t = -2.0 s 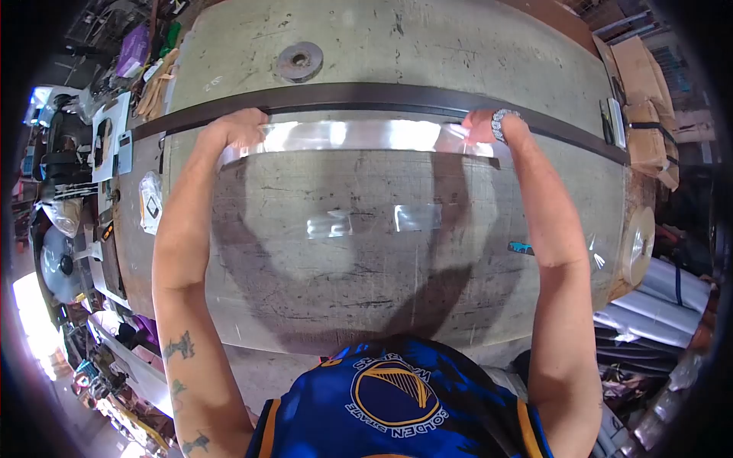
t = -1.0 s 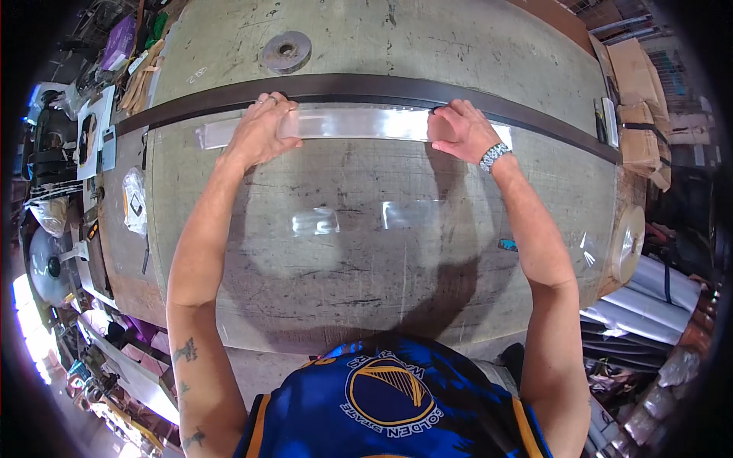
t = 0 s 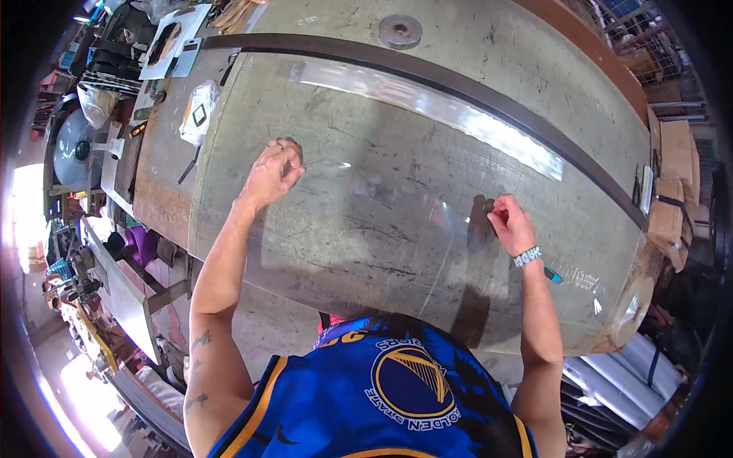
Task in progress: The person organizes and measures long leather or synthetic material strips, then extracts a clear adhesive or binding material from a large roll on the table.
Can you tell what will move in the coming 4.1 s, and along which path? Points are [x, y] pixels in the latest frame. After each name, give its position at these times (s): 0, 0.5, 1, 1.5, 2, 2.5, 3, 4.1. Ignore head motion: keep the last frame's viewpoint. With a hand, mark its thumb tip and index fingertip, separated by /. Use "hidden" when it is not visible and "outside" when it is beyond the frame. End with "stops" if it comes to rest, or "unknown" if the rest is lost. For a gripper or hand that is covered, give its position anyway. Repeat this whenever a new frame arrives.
single clear plastic strip: [395, 197] [412, 190] [417, 128] [441, 112] [442, 110] [441, 112] hidden hidden
left hand: [299, 172]/[291, 165] [322, 130]/[321, 111] [357, 60]/[371, 50] [327, 75]/[321, 70] [341, 81]/[344, 48] [400, 109]/[413, 82] [371, 101]/[379, 74] [274, 85]/[283, 63]
right hand: [493, 213]/[497, 205] [449, 237]/[473, 197] [471, 198]/[469, 191] [548, 160]/[554, 167] [535, 151]/[554, 132] [478, 141]/[488, 118] [480, 139]/[488, 116] [496, 155]/[504, 119]

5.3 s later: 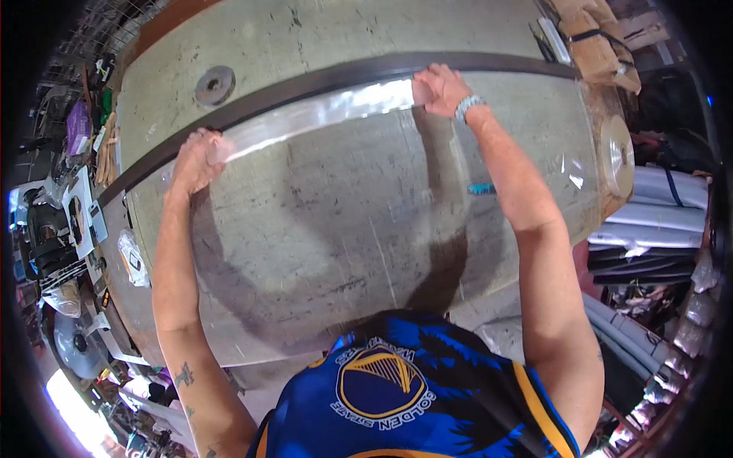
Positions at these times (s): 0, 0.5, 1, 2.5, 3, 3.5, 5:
blue utility knife: [481, 188] [481, 188] [481, 188] [481, 188] [481, 186] [491, 136] [498, 118]
left hand: [218, 168]/[218, 138] [218, 167]/[216, 138] outside outside/[605, 454] [433, 212]/[420, 186] [448, 244]/[442, 215] [589, 227]/[594, 209]
right hand: [431, 105]/[417, 75] [465, 129]/[466, 88] unknown

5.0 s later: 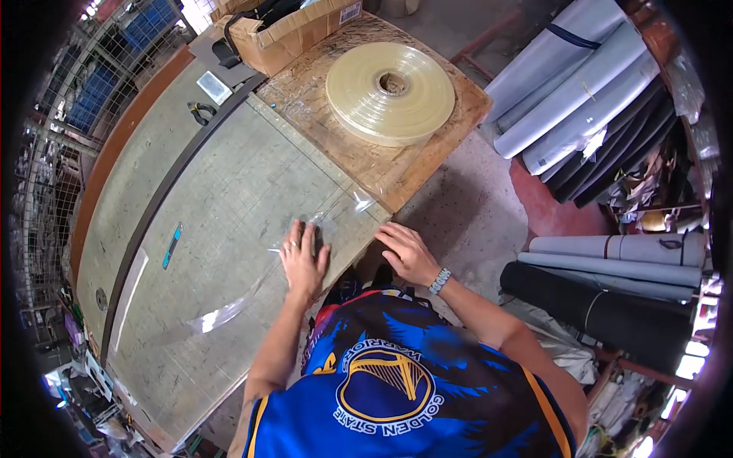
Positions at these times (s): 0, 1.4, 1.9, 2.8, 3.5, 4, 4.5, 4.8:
large roll of clear plastic film: [391, 90] [389, 90] [393, 92] [402, 90] [406, 92] [391, 95] stops
left hand: [328, 250]/[310, 226] [352, 96]/[330, 110] [354, 67]/[334, 73] [184, 243]/[175, 245] [337, 175]/[319, 147] [287, 178]/[283, 169] [360, 94]/[324, 100] [357, 79]/[323, 76]
right hand: [388, 253]/[380, 234] [409, 57]/[414, 45] [430, 84]/[439, 80] [440, 84]/[452, 78] [441, 84]/[454, 84] [437, 89]/[449, 81] [400, 52]/[402, 43] [419, 62]/[426, 57]

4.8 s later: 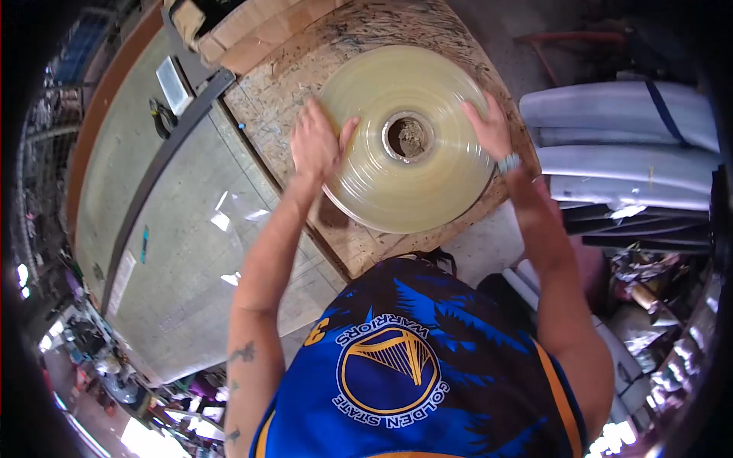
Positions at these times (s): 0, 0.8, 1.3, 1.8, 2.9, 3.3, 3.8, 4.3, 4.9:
large roll of clear plastic film: [404, 137] [415, 126] [420, 121] [414, 125] [409, 139] [401, 143] [410, 131] [417, 122] [404, 140]
left hand: [357, 120]/[307, 100] [277, 225]/[269, 206] [274, 272]/[263, 260] [182, 230]/[178, 230] [360, 102]/[320, 92] [387, 81]/[354, 53] [235, 249]/[230, 248] [169, 244]/[160, 233] [342, 128]/[306, 136]
right hand: [466, 103]/[480, 90] [455, 169]/[474, 162] [473, 158]/[499, 160] [468, 163]/[496, 158] [475, 116]/[487, 105] [465, 187]/[478, 176] [463, 181]/[475, 172] [477, 172]/[495, 156] [442, 81]/[455, 68]

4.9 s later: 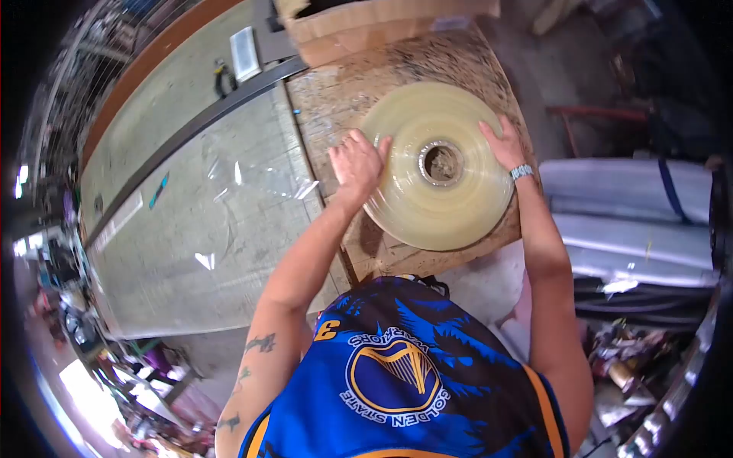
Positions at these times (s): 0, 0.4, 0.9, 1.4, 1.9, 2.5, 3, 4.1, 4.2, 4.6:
left hand: [390, 139]/[355, 137] [427, 110]/[405, 86] [386, 162]/[366, 119] [237, 212]/[239, 207] [179, 219]/[180, 202] [389, 146]/[352, 140] [461, 113]/[448, 80] [210, 205]/[209, 200] [209, 206]/[208, 196] [304, 169]/[287, 143]
right hand: [481, 123]/[494, 116] [496, 181]/[506, 182] [478, 217]/[491, 215] [479, 214]/[500, 213] [510, 203]/[531, 190] [486, 129]/[501, 117] [475, 216]/[497, 217] [475, 224]/[492, 218] [480, 226]/[497, 218] [508, 153]/[533, 144]

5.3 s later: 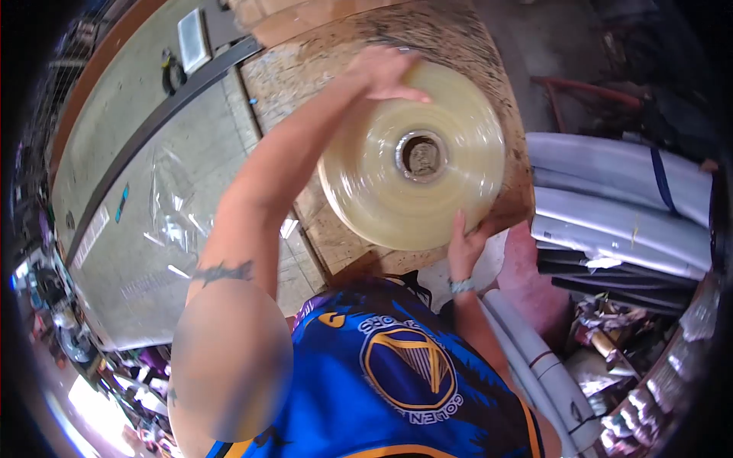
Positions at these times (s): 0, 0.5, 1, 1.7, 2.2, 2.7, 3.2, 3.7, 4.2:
left hand: [429, 105]/[411, 59] [315, 236]/[308, 215] [176, 224]/[172, 220] [357, 136]/[320, 141] [446, 95]/[431, 56] [324, 247]/[319, 235] [172, 235]/[165, 237] [351, 164]/[319, 159] [407, 99]/[375, 62]
right hand: [461, 210]/[479, 206] [447, 219]/[463, 221] [455, 223]/[468, 223] [475, 121]/[498, 102] [452, 211]/[476, 208] [453, 211]/[470, 212] [451, 219]/[474, 208] [479, 129]/[508, 106] [473, 187]/[496, 187]

